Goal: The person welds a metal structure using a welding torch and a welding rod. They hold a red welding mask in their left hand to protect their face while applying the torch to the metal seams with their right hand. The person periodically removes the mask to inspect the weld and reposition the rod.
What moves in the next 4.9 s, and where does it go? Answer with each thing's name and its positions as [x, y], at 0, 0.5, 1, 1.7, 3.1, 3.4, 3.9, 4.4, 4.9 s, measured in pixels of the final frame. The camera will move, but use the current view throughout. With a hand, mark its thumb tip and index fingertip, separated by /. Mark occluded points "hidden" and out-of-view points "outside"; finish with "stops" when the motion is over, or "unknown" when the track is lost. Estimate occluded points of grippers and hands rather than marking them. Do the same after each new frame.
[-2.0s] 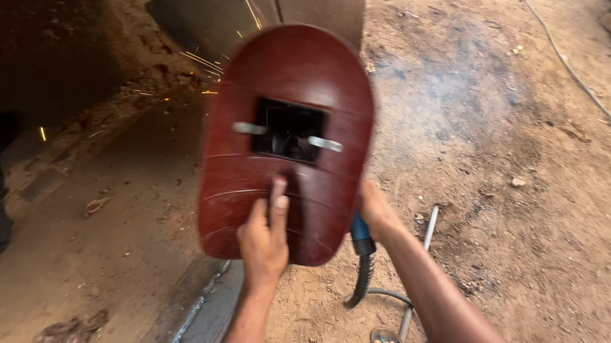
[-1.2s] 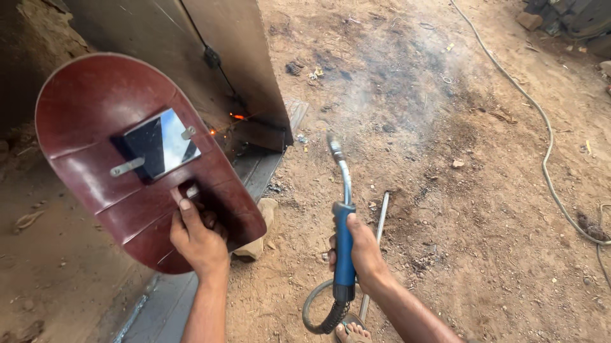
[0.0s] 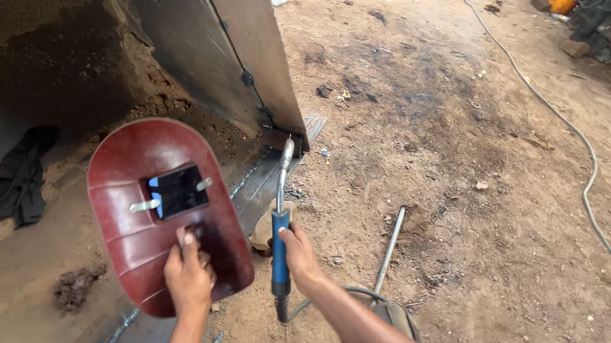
red welding mask: [172, 215] [208, 162] [225, 152] [307, 157] [208, 144] [217, 143] [298, 150] [302, 155] [301, 155]
blue-handled welding torch: [281, 233] [300, 215] [317, 212] [332, 259] [350, 210] [348, 204] [356, 225] [356, 230] [356, 230]
left hand: [186, 234]/[200, 243] [220, 186]/[234, 200] [236, 182]/[248, 198] [293, 188]/[292, 195] [222, 176]/[238, 188] [231, 177]/[245, 189] [283, 185]/[290, 192] [289, 188]/[291, 198] [289, 189]/[291, 201]
right hand: [284, 230]/[281, 225] [300, 203]/[303, 203] [321, 202]/[316, 206] [329, 206]/[321, 205] [355, 192]/[343, 205] [353, 184]/[339, 199] [349, 187]/[344, 202] [349, 186]/[344, 199] [345, 185]/[343, 191]

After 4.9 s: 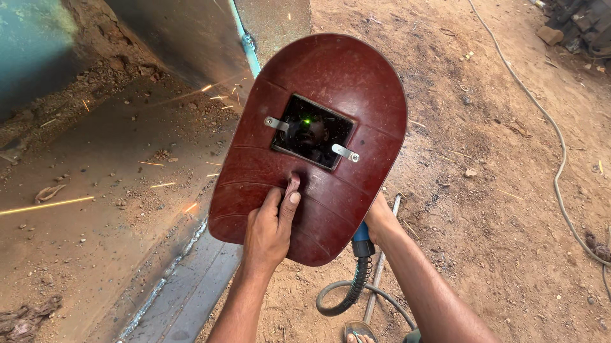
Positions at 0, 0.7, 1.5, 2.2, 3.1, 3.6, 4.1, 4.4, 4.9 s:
red welding mask: [308, 149] [279, 136] [213, 129] [308, 148] [310, 147] [213, 132] [228, 129] [296, 146] [301, 147]
blue-handled welding torch: [361, 233] [354, 210] [354, 202] [361, 235] [361, 236] [352, 201] [353, 200] [358, 227] [359, 231]
left hand: [294, 194]/[292, 204] [273, 187]/[274, 187] [232, 178]/[245, 194] [294, 193]/[292, 205] [295, 193]/[295, 202] [232, 178]/[248, 189] [241, 183]/[252, 191] [283, 192]/[284, 197] [289, 192]/[286, 203]
right hand: [351, 181]/[345, 187] [356, 182]/[343, 201] [362, 179]/[344, 197] [352, 182]/[343, 194] [351, 182]/[344, 187] [358, 177]/[342, 195] [360, 178]/[340, 194] [351, 182]/[342, 198] [352, 179]/[342, 192]

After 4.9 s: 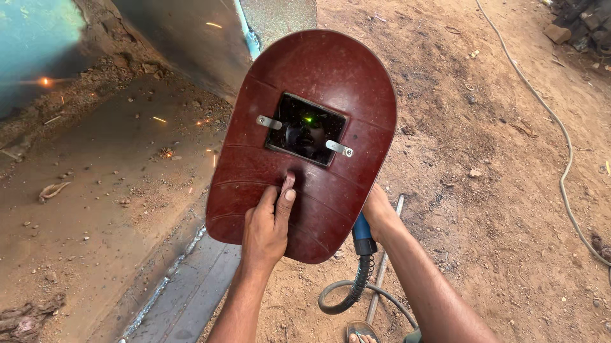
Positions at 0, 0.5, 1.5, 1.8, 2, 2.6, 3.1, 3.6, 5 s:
red welding mask: [302, 145] [300, 146] [235, 130] [299, 145] [307, 148] [306, 149] [259, 127] [113, 218] [205, 158]
blue-handled welding torch: [361, 229] [360, 229] [351, 198] [358, 232] [361, 234] [361, 234] [344, 204] [288, 247] [287, 232]
left hand: [290, 190]/[287, 201] [289, 192]/[288, 199] [249, 183]/[259, 195] [286, 194]/[287, 193] [294, 194]/[290, 203] [292, 196]/[290, 207] [261, 182]/[266, 184] [143, 238]/[174, 238] [214, 198]/[226, 217]
right hand: [353, 177]/[344, 190] [353, 176]/[344, 190] [357, 174]/[342, 192] [352, 178]/[342, 191] [352, 179]/[343, 188] [351, 180]/[344, 193] [350, 180]/[337, 198] [293, 232]/[282, 240] [286, 221]/[293, 216]

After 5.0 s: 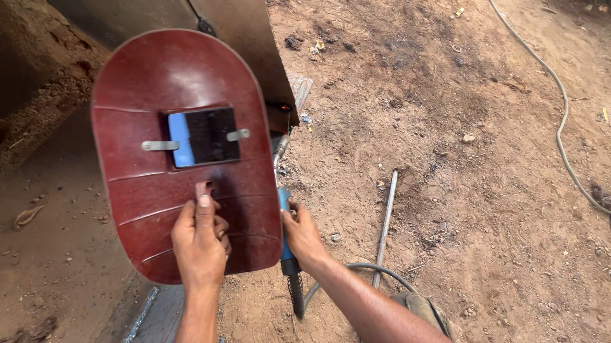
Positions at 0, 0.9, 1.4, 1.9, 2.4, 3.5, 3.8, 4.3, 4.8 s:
red welding mask: [189, 157] [280, 179] [281, 179] [274, 177] stops
blue-handled welding torch: [285, 221] [298, 300] stops
left hand: [203, 197]/[219, 214] [271, 208]/[268, 220] stops
right hand: [283, 210]/[290, 204] [271, 213]/[271, 207] [269, 215]/[269, 209] [268, 214]/[268, 209] [267, 216]/[266, 211] stops

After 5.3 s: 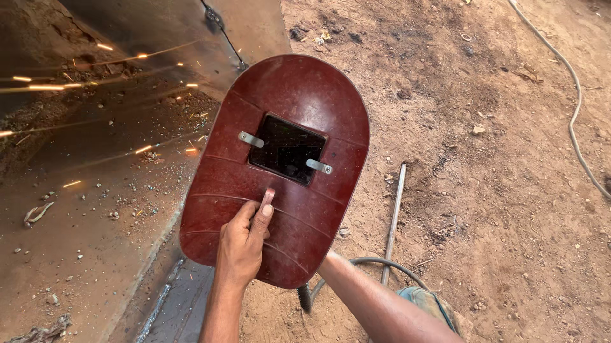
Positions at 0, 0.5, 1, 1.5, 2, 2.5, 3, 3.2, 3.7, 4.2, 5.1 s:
red welding mask: [277, 171] [276, 172] [277, 172] [277, 171] [278, 171] [277, 170] [278, 170] [277, 169] [278, 170] [264, 160] [152, 156]
blue-handled welding torch: [304, 294] hidden hidden hidden hidden hidden hidden hidden hidden hidden [273, 213]
left hand: [268, 205]/[271, 217] [269, 205]/[269, 216] [269, 205]/[271, 219] [270, 206]/[271, 220] [269, 206]/[272, 217] [270, 205]/[270, 215] [270, 205]/[273, 216] [270, 205]/[272, 217] [270, 205]/[272, 217] [258, 197]/[260, 209] [170, 185]/[190, 203]

